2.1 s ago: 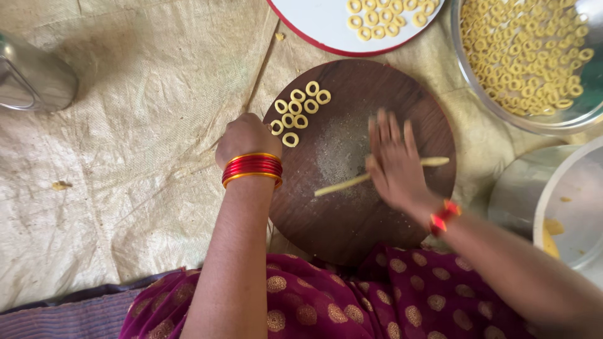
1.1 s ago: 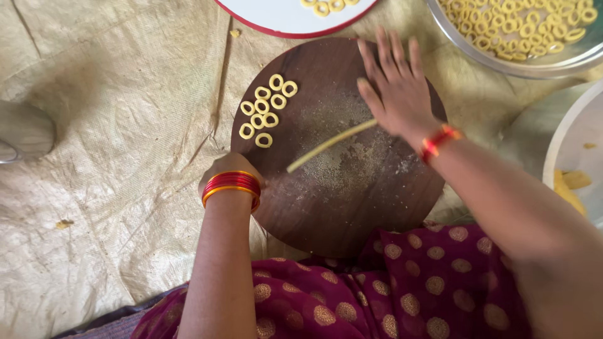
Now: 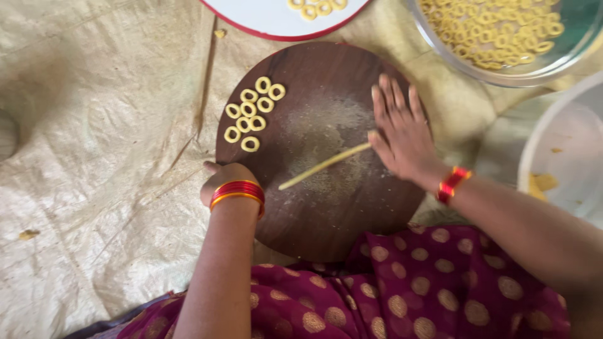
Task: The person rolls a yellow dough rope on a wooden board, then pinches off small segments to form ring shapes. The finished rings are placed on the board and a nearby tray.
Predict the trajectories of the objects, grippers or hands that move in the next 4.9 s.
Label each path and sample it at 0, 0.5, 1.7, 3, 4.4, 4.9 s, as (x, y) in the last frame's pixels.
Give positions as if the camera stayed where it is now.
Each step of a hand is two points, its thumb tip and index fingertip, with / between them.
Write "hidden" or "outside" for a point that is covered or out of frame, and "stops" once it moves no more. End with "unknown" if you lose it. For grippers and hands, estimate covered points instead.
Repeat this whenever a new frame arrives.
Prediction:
yellow dough rope: (351, 153) (354, 148) (341, 129) (359, 172) (360, 191) (342, 156)
left hand: (248, 197)/(212, 162) (246, 186)/(223, 164) (242, 183)/(232, 177) (245, 172)/(196, 147) (206, 147)/(152, 128) (212, 147)/(158, 130)
right hand: (370, 132)/(379, 87) (381, 99)/(388, 59) (300, 123)/(300, 77) (292, 199)/(290, 154) (282, 242)/(277, 196) (290, 138)/(292, 95)

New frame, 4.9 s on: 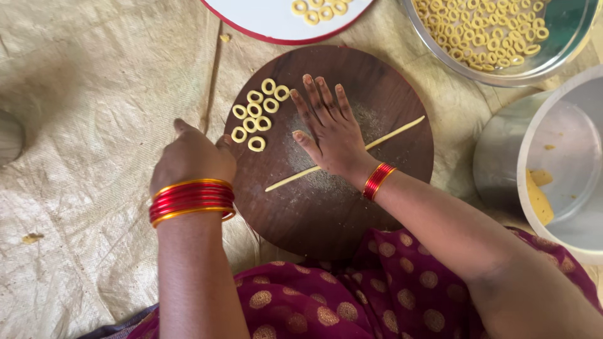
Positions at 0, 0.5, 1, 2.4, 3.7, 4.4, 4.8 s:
yellow dough rope: (347, 153) (356, 186) (346, 163) (343, 166) (354, 143) (362, 146) (344, 142)
left hand: (227, 144)/(171, 128) (217, 140)/(161, 124) (214, 141)/(163, 129) (263, 139)/(256, 137) (319, 170)/(317, 164) (327, 152)/(335, 152) (307, 141)/(316, 139)
right hand: (298, 136)/(299, 95) (362, 186)/(360, 145) (342, 139)/(342, 100) (429, 124)/(412, 99) (331, 158)/(320, 151) (330, 159)/(321, 149) (332, 152)/(327, 137)

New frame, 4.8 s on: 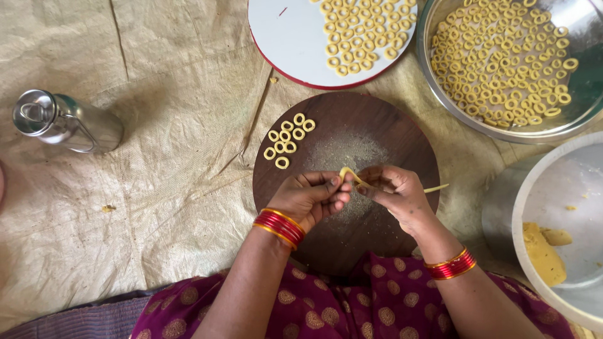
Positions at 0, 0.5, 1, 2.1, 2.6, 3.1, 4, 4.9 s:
yellow dough rope: (367, 186) (372, 190) (373, 187) (403, 183) (394, 186) (393, 185) (394, 188) (390, 189)
yellow dough ring: hidden hidden hidden (363, 168) (368, 172) (364, 175) (265, 176) (267, 169)
left hand: (336, 179)/(346, 178) (335, 175)/(336, 169) (340, 180)/(338, 169) (338, 176)/(341, 169) (343, 184)/(346, 180) (341, 184)/(344, 179) (255, 176)/(252, 179) (236, 170)/(235, 165)
right hand: (362, 190)/(359, 176) (355, 194)/(355, 177) (360, 188)/(354, 181) (395, 169)/(397, 165) (382, 169)/(383, 168) (384, 168)/(384, 172) (389, 168)/(385, 168) (410, 156)/(380, 173)

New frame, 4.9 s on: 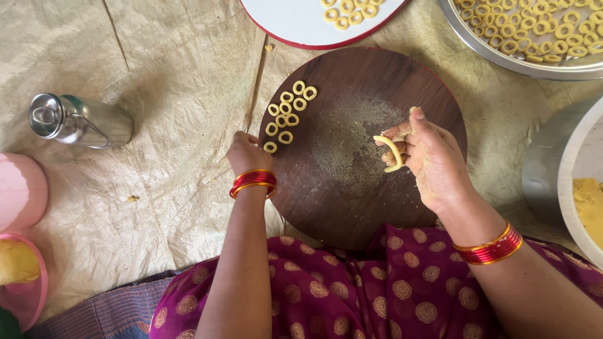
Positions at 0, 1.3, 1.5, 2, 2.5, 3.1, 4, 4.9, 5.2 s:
yellow dough rope: (395, 151) (378, 154) (374, 145) (378, 138) (374, 143) (360, 149) (372, 154) (400, 149) (400, 149)
left hand: (256, 148)/(254, 143) (335, 145)/(333, 141) (342, 150)/(342, 143) (353, 161)/(359, 160) (350, 156)/(360, 158) (343, 143)/(349, 135) (353, 146)/(353, 141) (354, 155)/(354, 147) (352, 151)/(356, 143)
right hand: (420, 110)/(391, 134) (370, 163)/(368, 156) (377, 155)/(373, 146) (380, 146)/(377, 138) (377, 146)/(376, 138) (363, 160)/(360, 148) (372, 155)/(368, 151) (397, 130)/(395, 129) (394, 131)/(391, 130)

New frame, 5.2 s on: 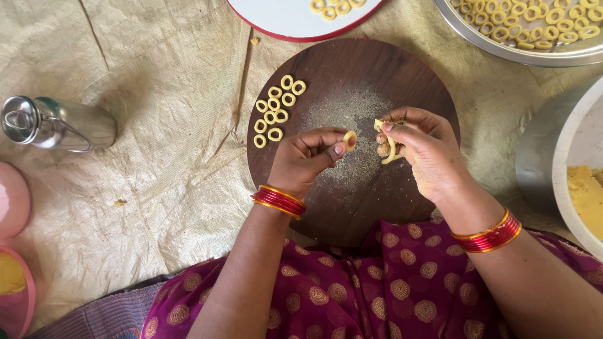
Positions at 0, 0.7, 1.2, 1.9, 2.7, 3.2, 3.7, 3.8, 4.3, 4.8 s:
yellow dough rope: (392, 144) (394, 146) (382, 147) (353, 150) (373, 132) (354, 144) (347, 144) (348, 144) (352, 142) (396, 141)
yellow dough ring: (350, 140) (273, 151) stops
left hand: (343, 148)/(347, 139) (270, 156)/(269, 152) (292, 143)/(288, 133) (334, 142)/(332, 125) (356, 167)/(361, 166) (336, 146)/(347, 138) (335, 135)/(339, 128) (337, 137)/(339, 127) (341, 141)/(340, 127) (341, 142)/(344, 136)
right hand: (386, 126)/(383, 125) (390, 127)/(387, 124) (377, 133)/(372, 131) (351, 168)/(352, 150) (374, 141)/(368, 127) (359, 155)/(354, 136) (352, 156)/(350, 147) (352, 155)/(349, 145) (359, 150)/(354, 142) (402, 120)/(393, 119)

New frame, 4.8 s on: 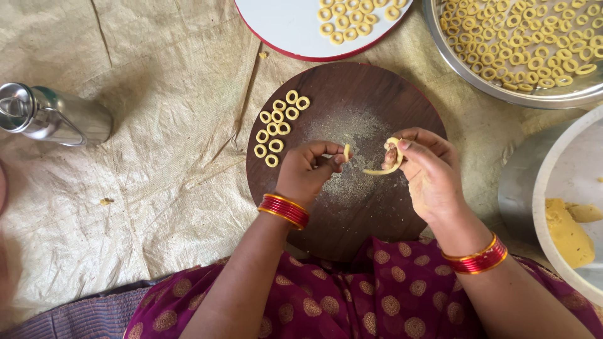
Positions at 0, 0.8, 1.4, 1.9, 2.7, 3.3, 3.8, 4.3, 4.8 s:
yellow dough rope: (398, 162) (397, 160) (400, 161) (398, 162) (361, 175) (347, 163) (365, 157) (370, 158) (359, 157)
yellow dough ring: (348, 152) (349, 158) (275, 161) (290, 158) (285, 162) stops
left hand: (343, 159)/(346, 153) (339, 156)/(342, 156) (277, 157)/(274, 160) (287, 164)/(285, 159) (356, 170)/(345, 158) (338, 157)/(338, 143) (346, 170)/(351, 169) (356, 178)/(363, 179) (345, 158)/(351, 153)
right hand: (405, 143)/(397, 142) (401, 143)/(396, 143) (404, 143)/(399, 145) (404, 144)/(400, 145) (393, 144)/(354, 158) (350, 186)/(351, 172) (375, 163)/(371, 153) (377, 158)/(373, 144) (365, 169)/(360, 156)

